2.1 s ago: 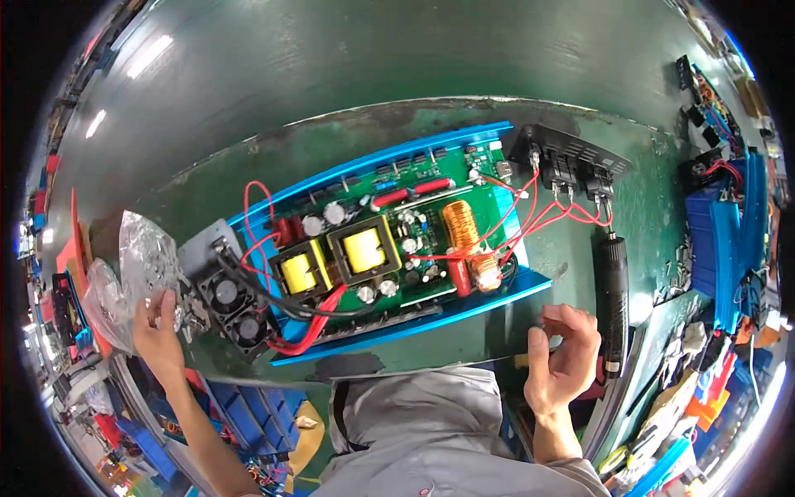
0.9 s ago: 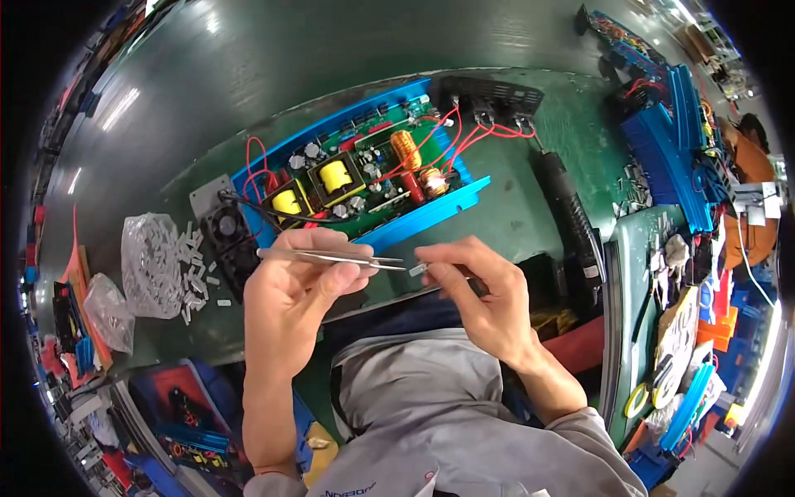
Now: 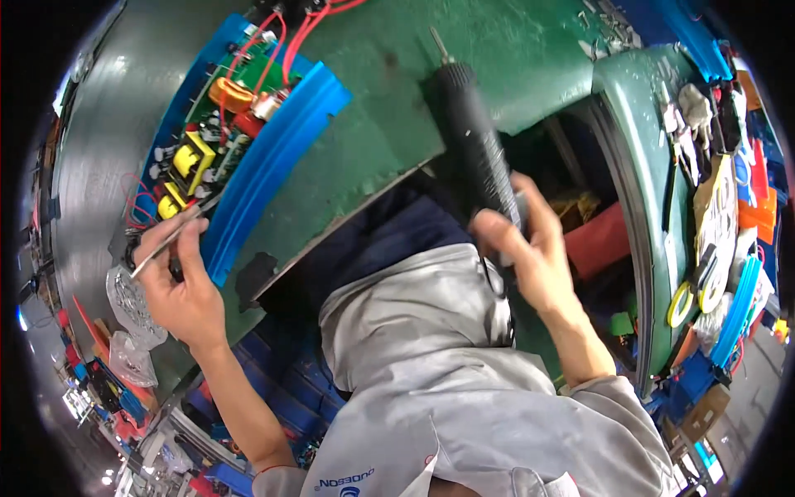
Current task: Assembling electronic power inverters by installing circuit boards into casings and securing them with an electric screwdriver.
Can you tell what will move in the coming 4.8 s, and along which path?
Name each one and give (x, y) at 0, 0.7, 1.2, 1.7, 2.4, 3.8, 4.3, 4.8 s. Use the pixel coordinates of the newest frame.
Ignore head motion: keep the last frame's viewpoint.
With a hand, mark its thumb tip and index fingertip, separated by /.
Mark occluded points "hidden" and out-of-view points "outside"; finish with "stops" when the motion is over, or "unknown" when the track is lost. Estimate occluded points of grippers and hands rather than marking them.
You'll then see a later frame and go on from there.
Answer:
black electric screwdriver: (478, 149) (348, 260) (360, 264) (396, 266) (380, 272) (473, 56) (443, 33) (443, 33)
metal tweezers: (168, 241) (174, 230) (191, 232) (218, 252) (181, 344) (208, 316) (210, 315) (225, 306)
left hand: (185, 226)/(175, 218) (186, 217)/(171, 205) (206, 218)/(196, 214) (226, 219)/(199, 212) (182, 239)/(179, 227) (203, 278)/(182, 275) (208, 276)/(189, 277) (231, 274)/(198, 271)
right hand: (471, 225)/(487, 176) (395, 287)/(385, 260) (407, 257)/(379, 301) (436, 246)/(397, 307) (414, 310)/(397, 314) (505, 105)/(522, 53) unknown

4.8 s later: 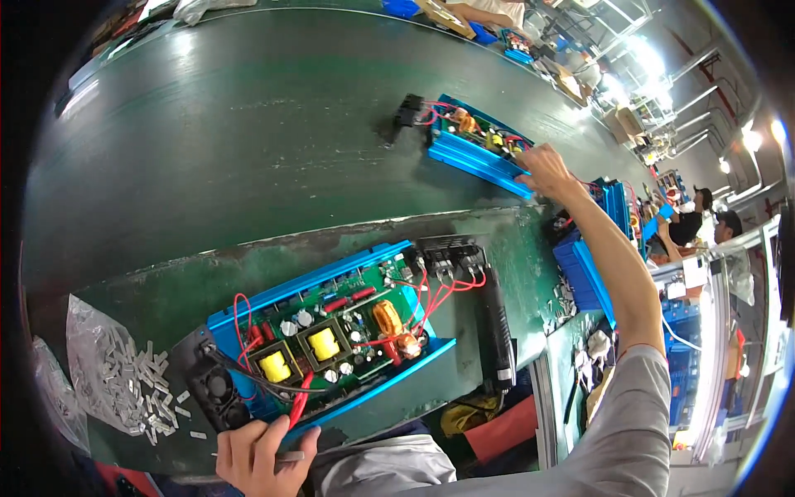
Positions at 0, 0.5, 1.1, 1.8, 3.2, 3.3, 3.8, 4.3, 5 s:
blue inverter casing with circuit board: (484, 147) (476, 191) (498, 226) stops
black electric screwdriver: (497, 326) (497, 326) (497, 326) (497, 326) (497, 326) (492, 317) (381, 446) (360, 451) (378, 468)
metal tweezers: (281, 456) (288, 446) (235, 427) (282, 454) (218, 442) stops
black end panel with cooling fans: (214, 383) (214, 383) (214, 382) (254, 300) (254, 372) stops
left hand: (303, 435)/(282, 425) (300, 427)/(277, 420) (237, 399)/(218, 396) (292, 426)/(275, 426) (201, 404)/(201, 394) (227, 402)/(228, 388) (237, 374)/(238, 364) (242, 377)/(246, 368) (277, 414)/(291, 399)
right hand: (518, 181)/(524, 167) (499, 227)/(505, 218) (472, 302)/(477, 287) (308, 324)/(324, 310) (491, 345)/(510, 324) (483, 353)/(505, 326) (399, 486)/(398, 455) (389, 477)/(382, 453) (415, 456)/(368, 487)

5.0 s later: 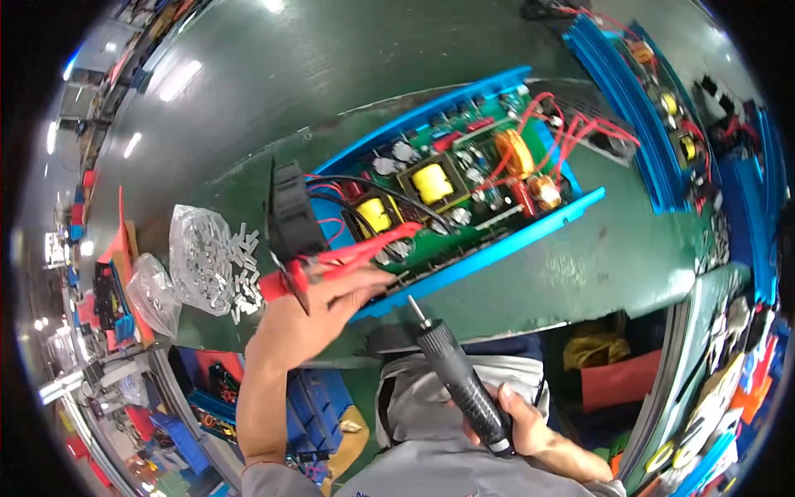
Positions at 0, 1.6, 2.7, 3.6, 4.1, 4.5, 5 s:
black electric screwdriver: (462, 383) (474, 357) (473, 363) (478, 373) (477, 370) (482, 371) (509, 364)
left hand: (358, 294)/(377, 277) (208, 238)/(203, 231) (393, 284)/(407, 259) (402, 275)/(405, 264) (409, 298)/(410, 272) (411, 289)/(423, 236) (276, 338)/(272, 323)
right hand: (506, 381)/(446, 402) (503, 390)/(489, 365) (513, 372)/(468, 379) (522, 372)/(456, 393) (518, 382)/(468, 388) (522, 372)/(455, 382) (543, 380)/(509, 377)

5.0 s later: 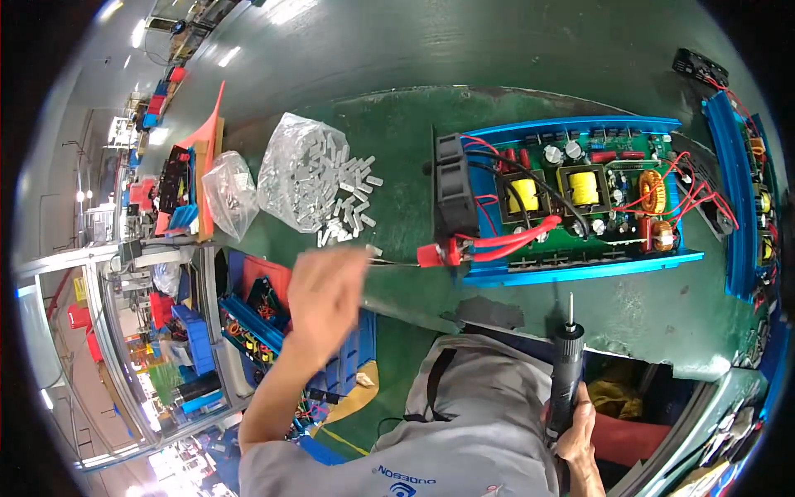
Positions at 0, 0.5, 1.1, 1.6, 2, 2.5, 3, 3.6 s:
black electric screwdriver: (564, 379) (559, 373) (548, 360) (555, 353) (553, 359) (562, 368) (560, 376) (561, 375)
left hand: (368, 278)/(373, 262) (351, 247)/(360, 236) (322, 239)/(329, 223) (557, 244)/(568, 236) (553, 246)/(555, 238) (558, 258)/(566, 247) (550, 285)/(571, 256) (563, 283)/(590, 253)
right hand: (586, 405)/(552, 392) (582, 411)/(547, 385) (571, 399)/(554, 369) (573, 392)/(562, 361) (576, 387)/(547, 369) (601, 379)/(539, 377) (601, 382)/(529, 389) (591, 397)/(534, 384)

